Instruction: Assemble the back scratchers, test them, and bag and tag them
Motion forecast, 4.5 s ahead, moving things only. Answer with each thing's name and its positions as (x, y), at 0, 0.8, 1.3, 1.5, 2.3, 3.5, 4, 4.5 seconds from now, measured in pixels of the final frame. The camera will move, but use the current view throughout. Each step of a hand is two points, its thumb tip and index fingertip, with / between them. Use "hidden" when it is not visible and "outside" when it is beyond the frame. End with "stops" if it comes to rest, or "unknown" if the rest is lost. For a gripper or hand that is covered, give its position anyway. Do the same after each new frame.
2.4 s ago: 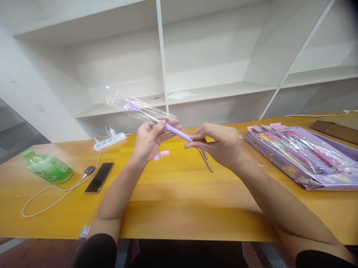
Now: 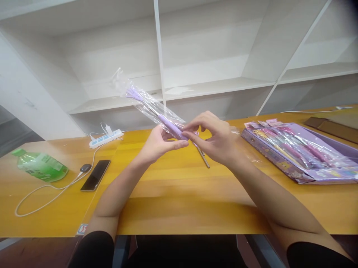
purple back scratcher with handle: (158, 115) (159, 115) (150, 112) (145, 110) (154, 112) (161, 112) (152, 128) (159, 153)
clear plastic bag: (150, 106) (153, 107) (143, 101) (137, 97) (142, 97) (152, 97) (146, 118) (158, 150)
left hand: (190, 143)/(182, 131) (186, 142)/(182, 133) (183, 137)/(176, 128) (178, 136)/(172, 126) (186, 144)/(183, 134) (187, 151)/(184, 140) (151, 116)/(151, 115) (157, 129)/(154, 128)
right hand: (183, 132)/(186, 133) (194, 134)/(193, 135) (201, 129)/(197, 132) (196, 132)/(193, 128) (180, 139)/(192, 144) (188, 139)/(186, 153) (170, 153)/(174, 160) (168, 177)/(168, 180)

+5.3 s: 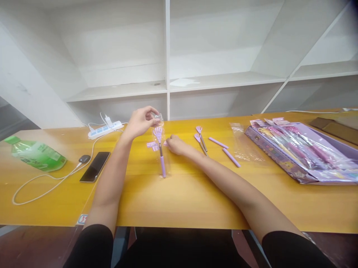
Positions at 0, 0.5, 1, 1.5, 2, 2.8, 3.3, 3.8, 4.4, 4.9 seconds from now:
purple back scratcher with handle: (161, 152) (163, 153) (164, 152) (165, 152) (168, 149) (170, 147) (178, 150) (183, 153) stops
clear plastic bag: (161, 147) (163, 148) (163, 147) (164, 147) (166, 141) (169, 141) (178, 144) (183, 146) stops
pink paper tag: (166, 143) (171, 146) (177, 122) (169, 133) (178, 130) (188, 111) (193, 106) (183, 115) (178, 125) (176, 129)
left hand: (160, 121)/(158, 117) (162, 122)/(160, 117) (160, 122)/(158, 117) (160, 116)/(158, 118) (157, 109)/(153, 106) (163, 110)/(161, 104) (175, 112)/(176, 114) (169, 110)/(184, 120) (162, 103)/(178, 122) (156, 99)/(180, 114)
right hand: (165, 148)/(166, 143) (170, 151)/(172, 147) (167, 123)/(163, 134) (159, 137)/(155, 144) (161, 135)/(157, 145) (177, 114)/(174, 111) (201, 106)/(187, 109) (194, 115)/(186, 109) (188, 123)/(177, 122) (184, 129)/(176, 123)

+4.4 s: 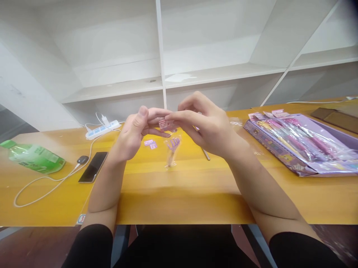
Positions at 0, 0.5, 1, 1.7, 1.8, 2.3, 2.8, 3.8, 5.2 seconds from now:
purple back scratcher with handle: (172, 151) (172, 150) (172, 150) (171, 146) (171, 146) (172, 146) (171, 146) (167, 145) (298, 136)
clear plastic bag: (171, 145) (172, 144) (171, 143) (172, 141) (171, 141) (172, 141) (171, 141) (166, 138) (297, 134)
pink paper tag: (166, 124) (165, 127) (164, 128) (170, 115) (170, 115) (170, 115) (167, 116) (161, 116) hidden
left hand: (146, 101)/(169, 120) (140, 97)/(170, 112) (147, 101)/(170, 111) (171, 130)/(173, 118) (171, 130)/(172, 121) (174, 117)/(164, 124) (168, 120)/(162, 127) (158, 120)/(155, 128) (157, 137)/(153, 144)
right hand: (177, 121)/(166, 120) (174, 126)/(165, 121) (173, 126)/(168, 120) (175, 118)/(164, 119) (173, 121)/(164, 122) (165, 121)/(177, 108) (170, 119)/(174, 110) (164, 153)/(165, 149) (259, 120)/(259, 121)

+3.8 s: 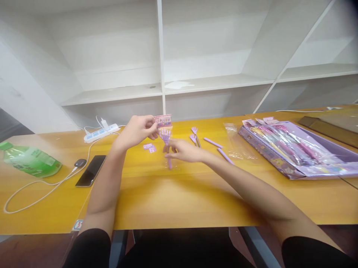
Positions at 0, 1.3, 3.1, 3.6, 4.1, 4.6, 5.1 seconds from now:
purple back scratcher with handle: (168, 149) (288, 142) hidden hidden hidden hidden hidden
clear plastic bag: (167, 142) (287, 140) hidden hidden hidden hidden hidden
telescopic metal rod with purple claw: (197, 138) (197, 138) (209, 130) (197, 113) (234, 83) hidden (267, 87)
purple handle sleeve: (213, 143) (213, 143) (217, 141) (196, 127) (189, 113) (180, 112) hidden
left hand: (160, 124)/(157, 132) (159, 141)/(154, 147) (166, 142)/(160, 148) (170, 141)/(165, 142) (169, 125)/(170, 127) (160, 122)/(166, 121) (157, 124)/(164, 125)
right hand: (164, 156)/(166, 153) (253, 127)/(253, 127) (205, 140)/(208, 136) (191, 126)/(194, 128) (206, 99)/(196, 114) (250, 86)/(235, 96) (242, 89)/(221, 99)

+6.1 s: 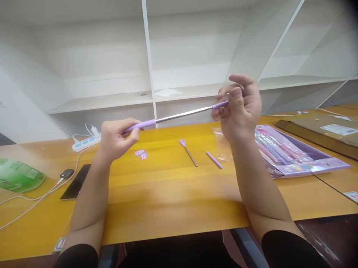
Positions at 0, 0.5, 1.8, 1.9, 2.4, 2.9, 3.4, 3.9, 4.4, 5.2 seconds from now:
telescopic metal rod with purple claw: (201, 109) (195, 116) (192, 127) (192, 128) (178, 125) (172, 132) (170, 131) (168, 136) (175, 125) (182, 101)
purple handle sleeve: (140, 125) (142, 128) (158, 135) (158, 136) (142, 131) (140, 136) (137, 135) (128, 139) (124, 129) (83, 116)
left hand: (136, 130)/(144, 132) (139, 133)/(145, 135) (152, 140)/(159, 140) (153, 140)/(161, 140) (139, 135)/(144, 139) (148, 137)/(144, 139) (155, 136)/(155, 134) (162, 139)/(157, 140) (152, 127)/(146, 130) (108, 112)/(106, 116)
right hand: (234, 88)/(230, 82) (221, 96)/(212, 107) (210, 109)/(200, 117) (210, 109)/(200, 117) (179, 126)/(185, 118) (176, 136)/(186, 132) (178, 127)/(172, 126) (175, 133)/(171, 137) (187, 120)/(182, 127) (244, 94)/(236, 100)

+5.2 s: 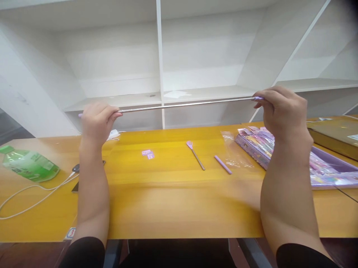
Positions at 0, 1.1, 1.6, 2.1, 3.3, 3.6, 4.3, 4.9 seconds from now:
telescopic metal rod with purple claw: (193, 103) (198, 98) (196, 100) (191, 103) (185, 125) (186, 125) (184, 126) (177, 132)
purple handle sleeve: (98, 114) (86, 107) (87, 109) (110, 109) (148, 124) (149, 124) (144, 125) (138, 127)
left hand: (121, 111)/(118, 115) (113, 106)/(97, 110) (114, 111)/(95, 115) (130, 111)/(122, 112) (165, 124)/(167, 125) (166, 125)/(166, 124) (169, 128)/(169, 124) (177, 134)/(173, 133)
right hand: (259, 97)/(250, 103) (285, 95)/(274, 95) (271, 104)/(272, 99) (248, 105)/(250, 100) (204, 127)/(188, 125) (205, 127)/(190, 125) (191, 127)/(190, 129) (183, 134)/(183, 138)

